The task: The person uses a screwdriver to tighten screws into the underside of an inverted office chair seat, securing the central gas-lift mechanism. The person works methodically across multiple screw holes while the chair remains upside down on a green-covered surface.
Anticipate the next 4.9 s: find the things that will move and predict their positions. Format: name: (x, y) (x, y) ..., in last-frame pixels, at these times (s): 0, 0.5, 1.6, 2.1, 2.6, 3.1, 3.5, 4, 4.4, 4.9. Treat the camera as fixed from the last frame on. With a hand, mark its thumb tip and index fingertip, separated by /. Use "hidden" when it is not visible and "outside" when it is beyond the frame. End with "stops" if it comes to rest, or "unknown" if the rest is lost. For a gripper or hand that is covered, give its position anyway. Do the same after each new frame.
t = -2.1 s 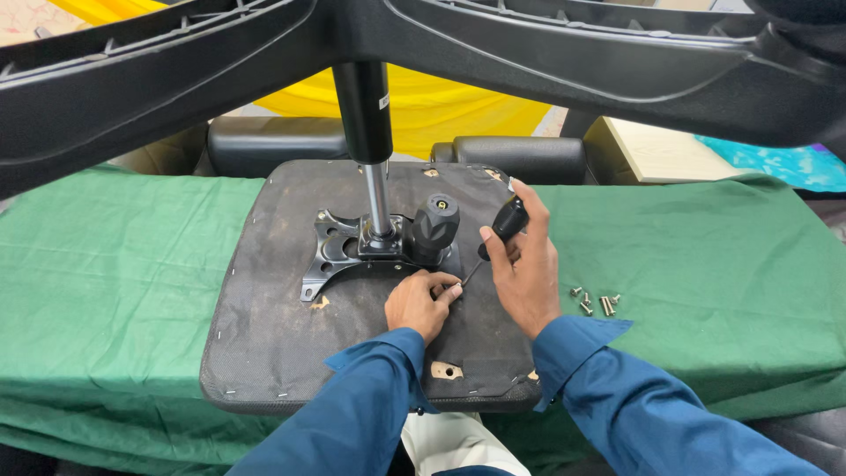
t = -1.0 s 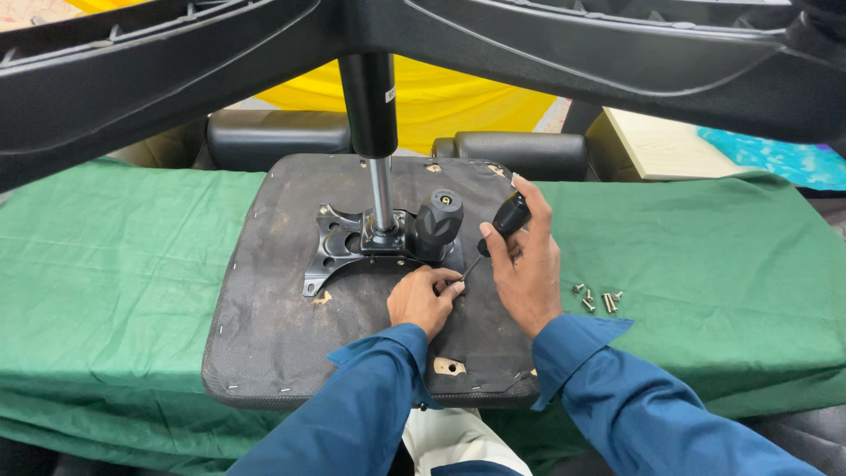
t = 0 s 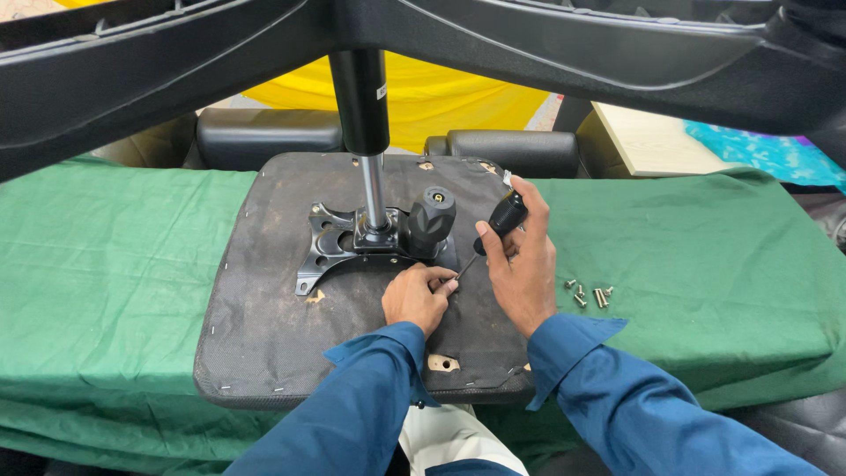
black-handled screwdriver: (493, 231) (494, 230) (477, 232) (469, 231) (466, 229) (479, 231) stops
right hand: (482, 226)/(520, 177) (484, 223)/(523, 174) (485, 218)/(496, 175) (471, 204)/(472, 169) (464, 198)/(467, 170) (479, 200)/(481, 174) (479, 200)/(483, 175) (474, 198)/(477, 174) (489, 201)/(487, 166) (490, 204)/(482, 166)

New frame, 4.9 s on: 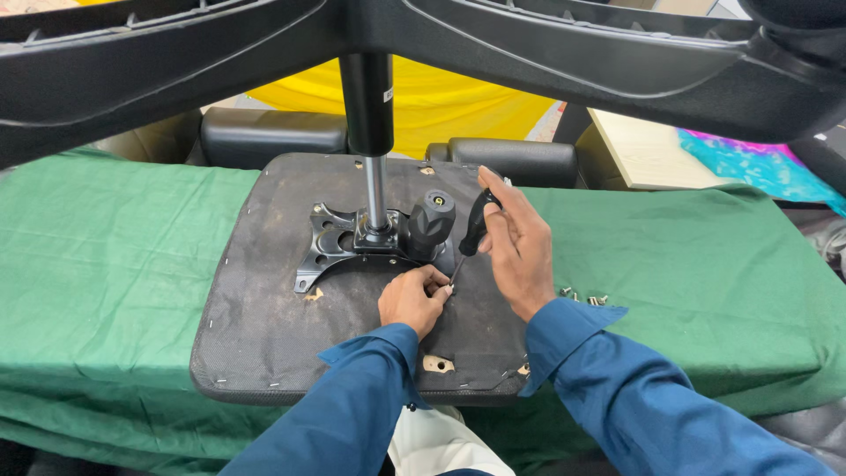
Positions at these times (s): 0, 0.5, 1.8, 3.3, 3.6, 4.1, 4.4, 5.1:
right hand: (488, 208)/(481, 171) (484, 198)/(477, 173) (482, 205)/(475, 173) (473, 199)/(475, 183) (486, 203)/(482, 172) (470, 212)/(462, 176) (455, 215)/(457, 196) (463, 211)/(461, 183)

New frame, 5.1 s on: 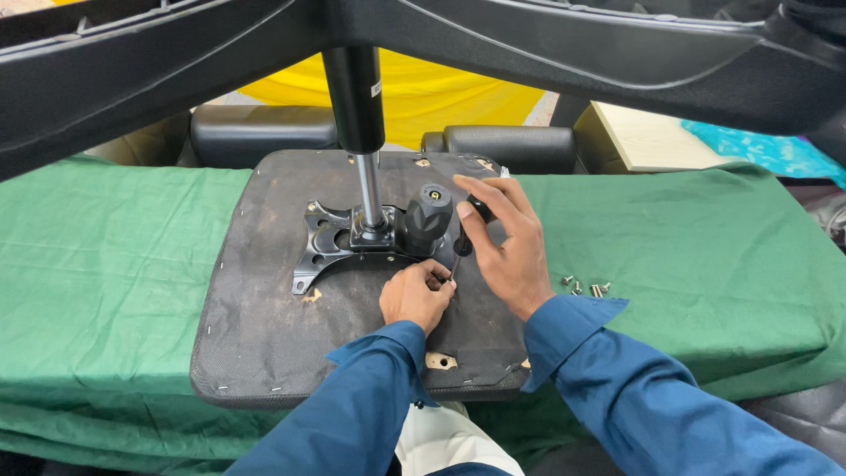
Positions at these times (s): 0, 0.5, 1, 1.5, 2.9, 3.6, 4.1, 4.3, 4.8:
right hand: (461, 207)/(458, 178) (439, 217)/(445, 187) (467, 199)/(468, 175) (445, 204)/(444, 167) (451, 205)/(453, 176) (461, 206)/(466, 179) (450, 208)/(450, 174) (461, 201)/(468, 177) (468, 197)/(471, 175)

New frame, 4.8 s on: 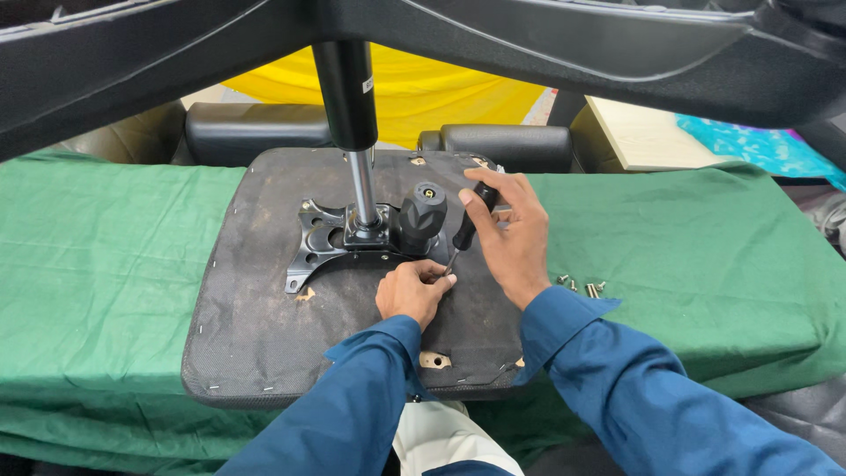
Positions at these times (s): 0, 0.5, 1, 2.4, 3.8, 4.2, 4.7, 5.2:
left hand: (452, 279)/(444, 272) (452, 279)/(445, 272) (453, 281)/(443, 279) (452, 284)/(443, 275) (452, 284)/(440, 277) (451, 282)/(440, 277) (439, 294)/(442, 273) (440, 296)/(442, 272)
right hand: (465, 197)/(468, 174) (443, 206)/(441, 173) (465, 207)/(466, 164) (455, 198)/(460, 168) (459, 205)/(464, 180) (463, 202)/(466, 165) (469, 197)/(465, 160) (483, 191)/(478, 158)

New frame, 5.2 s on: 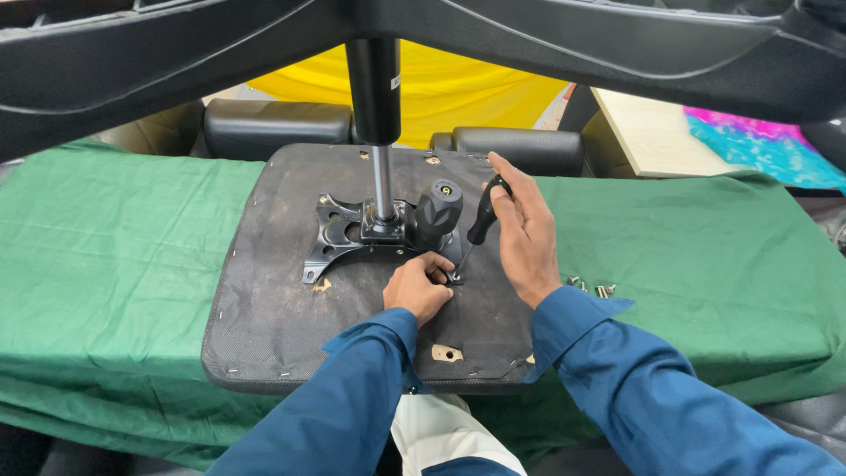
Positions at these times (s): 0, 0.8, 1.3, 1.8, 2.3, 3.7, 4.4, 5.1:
black-handled screwdriver: (481, 225) (465, 235) (479, 227) (483, 226) (471, 228) (471, 225) (473, 224) (481, 224)
right hand: (494, 189)/(489, 157) (465, 210)/(460, 177) (494, 197)/(494, 161) (505, 188)/(496, 158) (466, 198)/(469, 172) (483, 189)/(480, 155) (480, 190)/(480, 157) (492, 189)/(493, 161)

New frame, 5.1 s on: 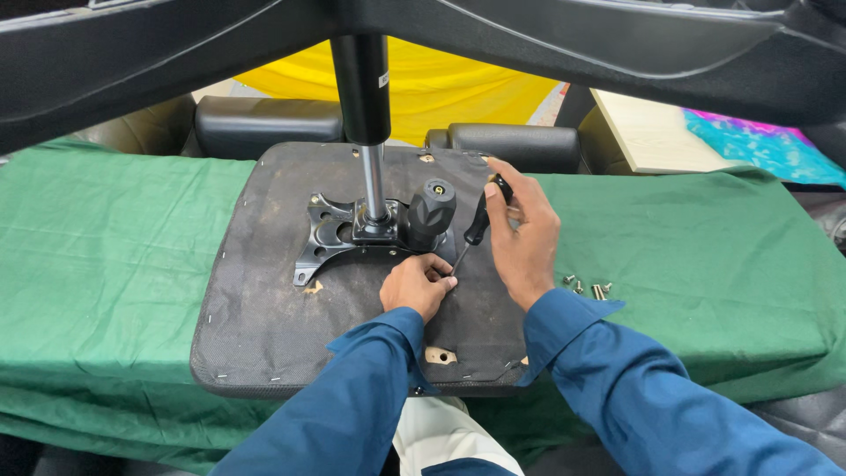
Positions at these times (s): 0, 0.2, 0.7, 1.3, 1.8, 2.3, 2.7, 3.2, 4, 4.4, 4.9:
right hand: (490, 189)/(492, 160) (486, 194)/(493, 173) (471, 195)/(475, 172) (474, 194)/(476, 172) (475, 192)/(473, 162) (485, 191)/(487, 153) (486, 190)/(482, 161) (479, 197)/(480, 166) (486, 191)/(486, 154) (476, 192)/(476, 161) (471, 196)/(475, 170)

